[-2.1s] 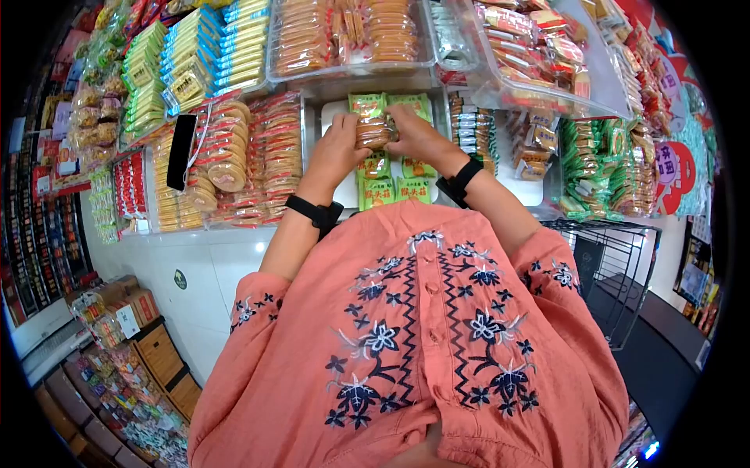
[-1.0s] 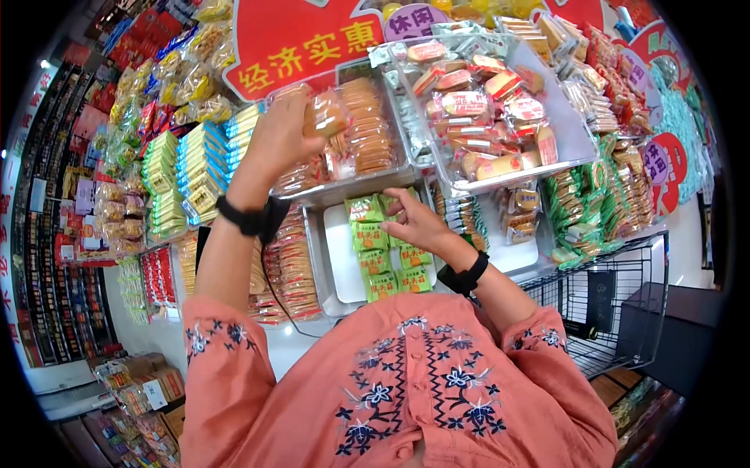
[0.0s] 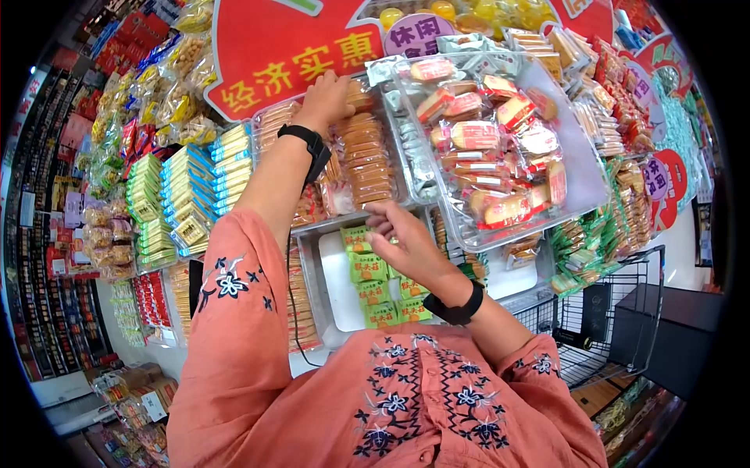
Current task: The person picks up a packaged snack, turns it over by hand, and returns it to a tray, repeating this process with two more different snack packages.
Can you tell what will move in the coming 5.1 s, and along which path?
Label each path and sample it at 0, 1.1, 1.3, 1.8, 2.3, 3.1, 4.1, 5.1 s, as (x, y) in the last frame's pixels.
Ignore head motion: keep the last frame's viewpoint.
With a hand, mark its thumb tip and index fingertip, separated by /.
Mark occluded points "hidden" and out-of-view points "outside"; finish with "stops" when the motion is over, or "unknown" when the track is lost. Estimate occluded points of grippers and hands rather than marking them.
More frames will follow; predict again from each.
left hand: (349, 107)/(346, 82) (352, 112)/(345, 84) (337, 119)/(322, 101) (336, 292)/(324, 269) (374, 332)/(363, 317) (424, 201)/(419, 179) (492, 261)/(496, 231) (376, 287)/(370, 266)
right hand: (371, 239)/(370, 207) (387, 228)/(381, 209) (406, 253)/(404, 240) (434, 288)/(434, 278) (437, 289)/(436, 279) (467, 298)/(455, 281) (620, 182)/(610, 151) (458, 104)/(432, 92)

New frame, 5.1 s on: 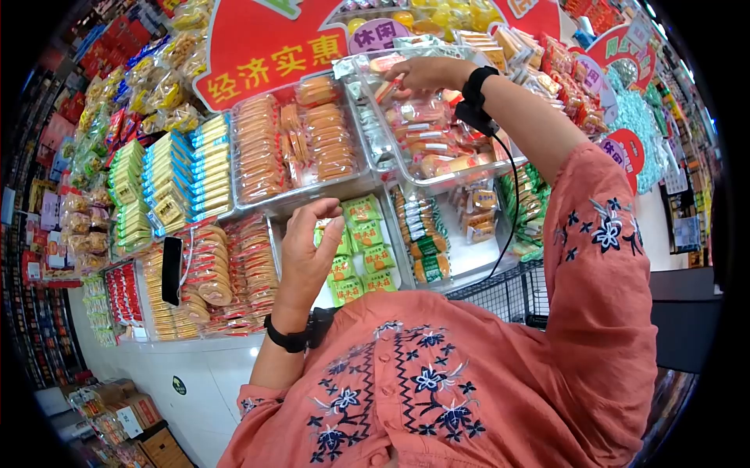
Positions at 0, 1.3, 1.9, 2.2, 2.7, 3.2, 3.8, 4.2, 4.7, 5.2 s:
red and yellow biscuit packet: (386, 91) (306, 208) (314, 212) (316, 217) (322, 221) (325, 221) (334, 241) stops
left hand: (338, 221)/(332, 205) (280, 227)/(285, 215) (288, 228)/(293, 219) (302, 234)/(295, 222) (301, 241)/(297, 227) (310, 233)/(300, 222) (322, 247)/(307, 238) (323, 247)/(304, 239) (305, 223)/(307, 221) (310, 222)/(314, 217)
right hand: (406, 83)/(386, 78) (342, 204)/(328, 192) (343, 214)/(338, 193) (344, 219)/(336, 201) (347, 215)/(342, 206) (345, 220)/(347, 208) (347, 237)/(353, 235) (349, 237)/(354, 234) (350, 245)/(355, 247) (435, 76)/(430, 73)

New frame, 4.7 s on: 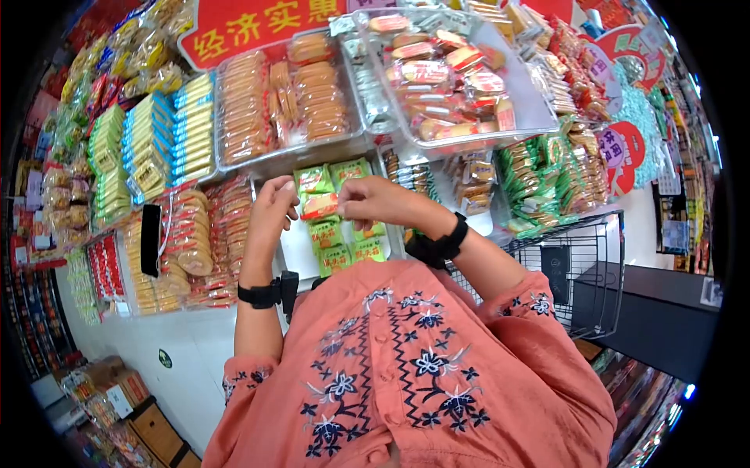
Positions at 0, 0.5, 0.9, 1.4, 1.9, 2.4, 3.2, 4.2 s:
red and yellow biscuit packet: hidden hidden hidden (457, 79) (427, 28) (282, 172) (298, 185) (284, 174)
left hand: (291, 185)/(294, 183) (297, 184)/(301, 178) (293, 195)/(299, 189) (301, 194)/(306, 190) (289, 182)/(297, 171) (289, 189)/(290, 159) (259, 185)/(288, 179) (282, 182)/(284, 168)
right hand: (340, 210)/(345, 213) (448, 32)/(442, 30) (445, 68)/(446, 62) (449, 73)/(449, 74) (472, 20)/(470, 31) (299, 183)/(309, 179) (325, 172)/(321, 162) (310, 189)/(310, 182)

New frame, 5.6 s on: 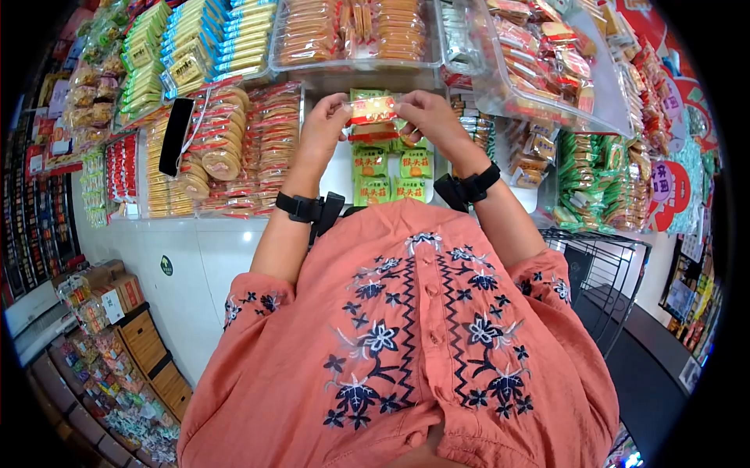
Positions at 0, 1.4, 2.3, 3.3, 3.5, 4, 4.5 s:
red and yellow biscuit packet: (373, 111) (376, 126) stops
red and yellow biscuit packet: hidden hidden (557, 30) (603, 40) (563, 1) (385, 92) (386, 85)
left hand: (349, 107)/(346, 98) (340, 92)/(339, 87) (353, 90)/(357, 88) (359, 88)/(364, 87) (364, 66)/(375, 60) (339, 83)/(351, 79) (323, 77)/(353, 77)
right hand: (395, 108)/(398, 109) (408, 118)/(412, 124) (570, 32)/(568, 20) (600, 19)/(599, 26) (613, 26)/(573, 40) (422, 75)/(398, 115) (416, 97)/(399, 79)

